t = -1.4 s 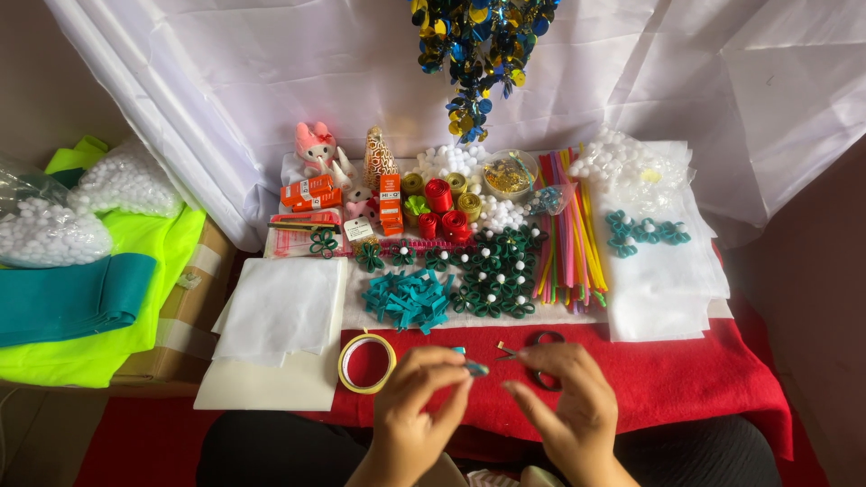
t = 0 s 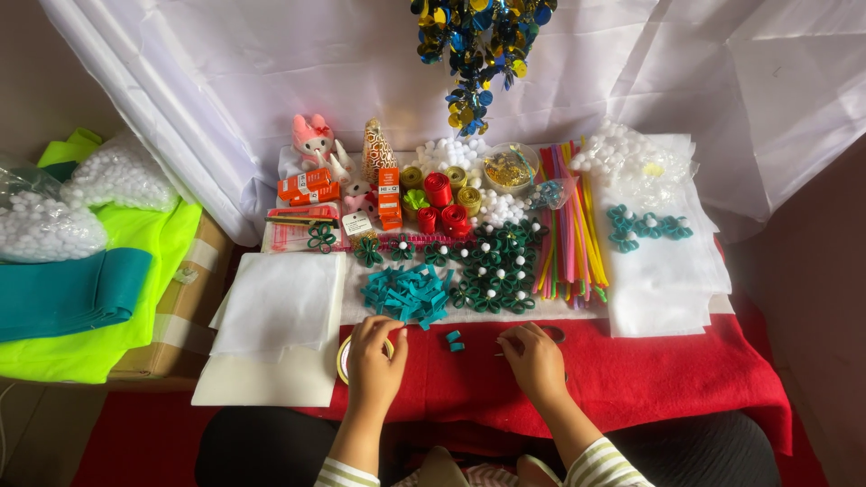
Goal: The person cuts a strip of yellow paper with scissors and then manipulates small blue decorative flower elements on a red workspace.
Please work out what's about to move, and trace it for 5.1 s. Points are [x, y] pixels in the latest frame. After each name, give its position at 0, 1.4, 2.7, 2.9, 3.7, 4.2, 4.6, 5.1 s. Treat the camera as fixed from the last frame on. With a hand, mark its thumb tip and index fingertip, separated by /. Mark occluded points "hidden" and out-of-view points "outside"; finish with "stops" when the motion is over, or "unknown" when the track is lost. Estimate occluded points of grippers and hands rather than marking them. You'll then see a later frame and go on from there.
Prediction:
small teal ribbon piece: hidden hidden [499, 368] [499, 373] [492, 367] [493, 367] [489, 364] [477, 364]
left hand: [403, 335]/[401, 326] [435, 320]/[432, 303] [497, 388]/[496, 376] [496, 386]/[496, 373] [489, 382]/[483, 369] [489, 382]/[483, 370] [487, 378]/[483, 363] [476, 377]/[473, 361]
right hand: [502, 344]/[504, 340] [516, 345]/[517, 326] [509, 363]/[525, 301] [510, 367]/[522, 307] [507, 370]/[515, 316] [504, 377]/[516, 318] [499, 375]/[517, 322] [508, 396]/[512, 348]

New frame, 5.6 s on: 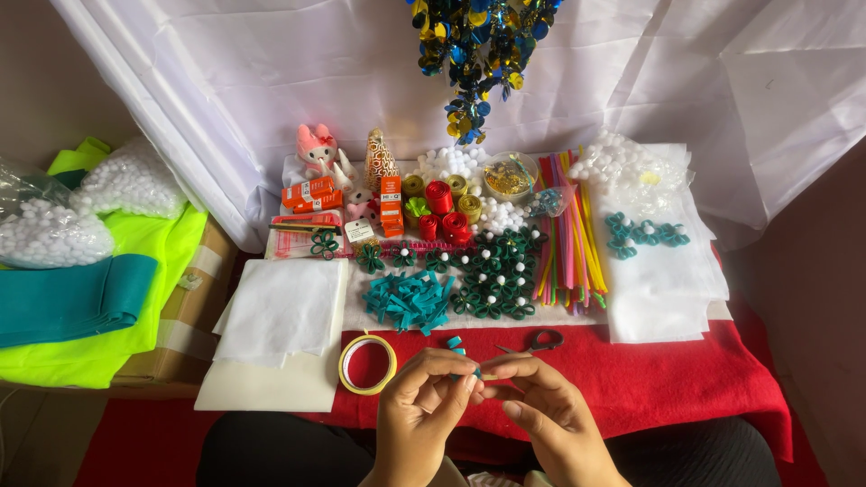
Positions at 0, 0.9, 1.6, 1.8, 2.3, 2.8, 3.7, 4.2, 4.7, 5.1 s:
small teal ribbon piece: [476, 372] [477, 371] [464, 380] [482, 374] [490, 385] [483, 391] [485, 405] [492, 405] [483, 393] [484, 374]
left hand: [474, 384]/[472, 370] [475, 385]/[471, 372] [473, 389]/[469, 370] [474, 383]/[470, 374] [480, 389]/[480, 375] [483, 394]/[486, 384] [480, 407]/[497, 394] [478, 406]/[495, 388] [476, 404]/[479, 392] [474, 387]/[474, 377]
right hand: [507, 408]/[494, 374] [504, 407]/[487, 373] [500, 404]/[489, 370] [493, 409]/[493, 396] [492, 406]/[494, 388] [492, 403]/[494, 383] [491, 405]/[495, 390] [492, 406]/[496, 391] [489, 404]/[495, 386] [492, 391]/[504, 364]

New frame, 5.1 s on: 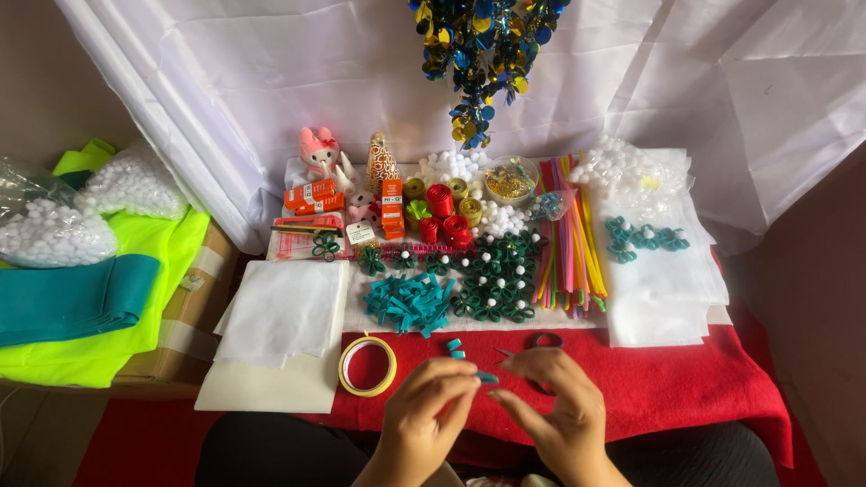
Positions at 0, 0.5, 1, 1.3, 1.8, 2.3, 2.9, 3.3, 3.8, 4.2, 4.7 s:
yellow tape roll: [367, 367] [367, 367] [373, 366] [378, 369] [408, 402] [449, 433] [466, 451] [472, 450] stops
black-handled scissors: [534, 356] [534, 356] [541, 364] [553, 370] [545, 400] [540, 416] [551, 427] stops
small teal ribbon piece: [487, 377] [475, 346] [464, 346] stops
left hand: [475, 392]/[476, 382] [468, 352]/[470, 350] [403, 387]/[378, 327] [397, 388]/[373, 336] [435, 456]/[425, 345] [457, 467]/[481, 394] [459, 468]/[501, 407] [465, 479]/[498, 402] [446, 474]/[500, 401] stops
right hand: [493, 396]/[506, 369] [533, 372]/[535, 357] [560, 394]/[557, 353] [563, 398]/[573, 373] [542, 426]/[548, 407] [560, 455]/[566, 429] [584, 446]/[585, 445] [580, 454]/[580, 446] [570, 462]/[577, 446] [572, 461]/[587, 443] [560, 473]/[589, 439]

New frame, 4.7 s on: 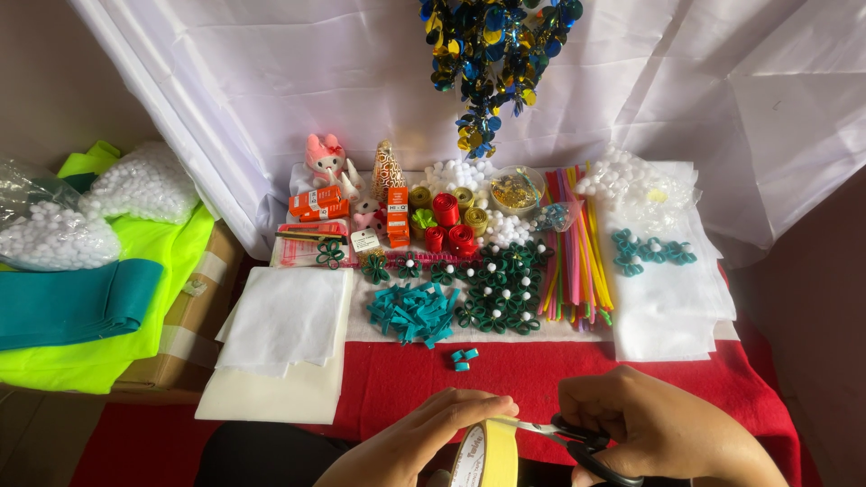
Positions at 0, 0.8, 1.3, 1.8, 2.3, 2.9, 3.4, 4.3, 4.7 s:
yellow tape roll: [486, 459] [486, 463] [483, 467] [383, 375] [371, 371] stops
black-handled scissors: [568, 436] [567, 437] [563, 435] [548, 377] [549, 370] [550, 381] [549, 393] [501, 429] [500, 431]
strip of yellow tape: hidden hidden hidden hidden [484, 367] [512, 382] [503, 396] [476, 371] [477, 373]
left hand: [452, 486]/[508, 410] outside/[509, 415] outside/[492, 418] [400, 394]/[377, 318] [457, 416]/[464, 340] [497, 449]/[484, 357] [487, 407]/[491, 394] [464, 387]/[470, 379] [465, 387]/[471, 380]
right hand: [568, 485]/[596, 451] outside/[600, 451] [573, 476]/[589, 445] [552, 401]/[551, 366] [526, 389]/[527, 355] [523, 393]/[530, 369] [518, 403]/[528, 389] [489, 464]/[490, 444] [487, 461]/[493, 450]

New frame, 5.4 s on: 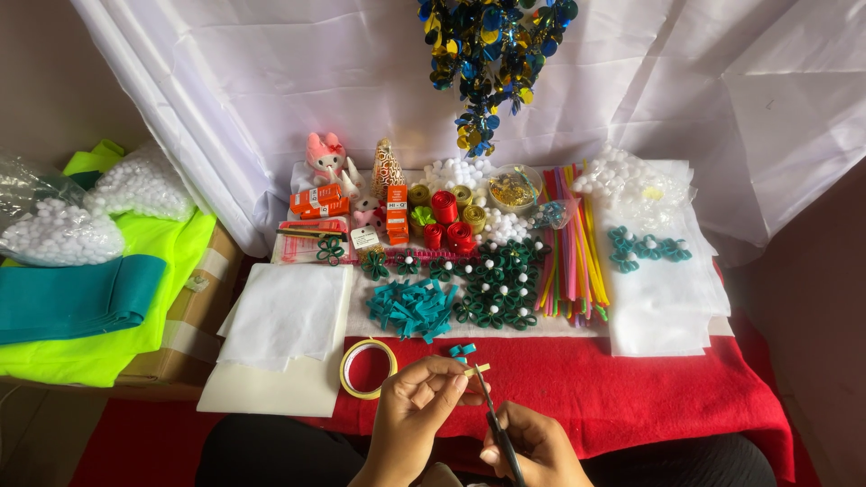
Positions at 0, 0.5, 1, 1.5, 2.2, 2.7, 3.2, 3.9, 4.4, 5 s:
black-handled scissors: [497, 426] [495, 423] [530, 373] [540, 373] [542, 363] stops
small teal ribbon piece: hidden hidden hidden hidden hidden hidden [388, 307] [388, 299] [387, 297] [425, 321]
strip of yellow tape: [475, 369] [468, 372] [450, 352] [470, 363] [494, 377] hidden hidden hidden hidden hidden
left hand: [465, 384]/[471, 375] [466, 383]/[470, 377] [442, 369]/[449, 361] [453, 376]/[469, 372] [473, 396]/[488, 382] [404, 325]/[400, 307] [396, 317]/[395, 312] [386, 307]/[378, 304] [385, 310]/[379, 305] [426, 334]/[418, 325]
right hand: [484, 455]/[496, 448] [481, 449]/[498, 444] [530, 400]/[537, 359] [531, 377]/[531, 370] [503, 382]/[501, 382] [528, 376]/[525, 372] [529, 379]/[526, 377] [525, 381]/[523, 380] [525, 381]/[524, 381] [525, 384]/[519, 366]

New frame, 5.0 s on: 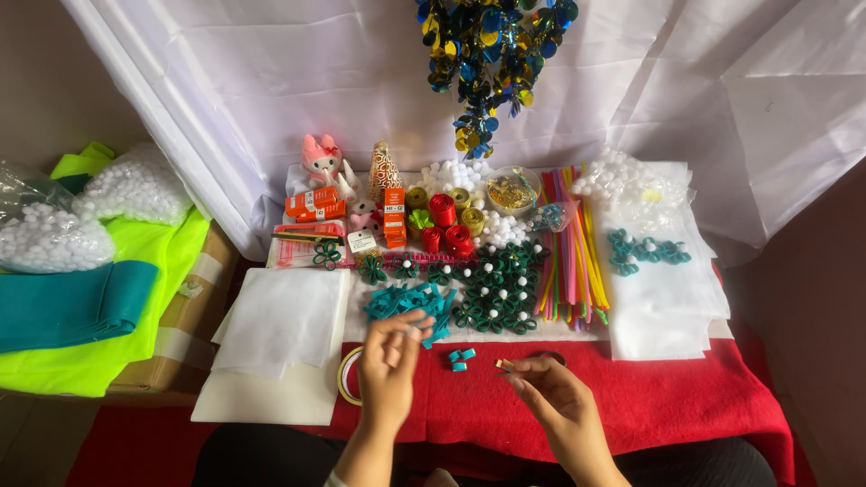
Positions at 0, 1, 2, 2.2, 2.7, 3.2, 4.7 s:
small teal ribbon piece: [418, 325] [503, 400] [499, 403] [498, 401] [500, 394] [487, 395] [485, 406]
strip of yellow tape: hidden [521, 333] [516, 338] [517, 338] [530, 346] [535, 372] [490, 403]
left hand: [419, 338]/[411, 329] [499, 421]/[505, 410] [493, 421]/[487, 411] [494, 421]/[489, 412] [499, 407]/[491, 393] [488, 407]/[484, 395] [484, 419]/[485, 405]
right hand: [519, 387]/[513, 369] [514, 398]/[524, 337] [511, 405]/[520, 342] [509, 406]/[522, 343] [506, 403]/[534, 349] [506, 425]/[541, 373] [514, 426]/[499, 409]

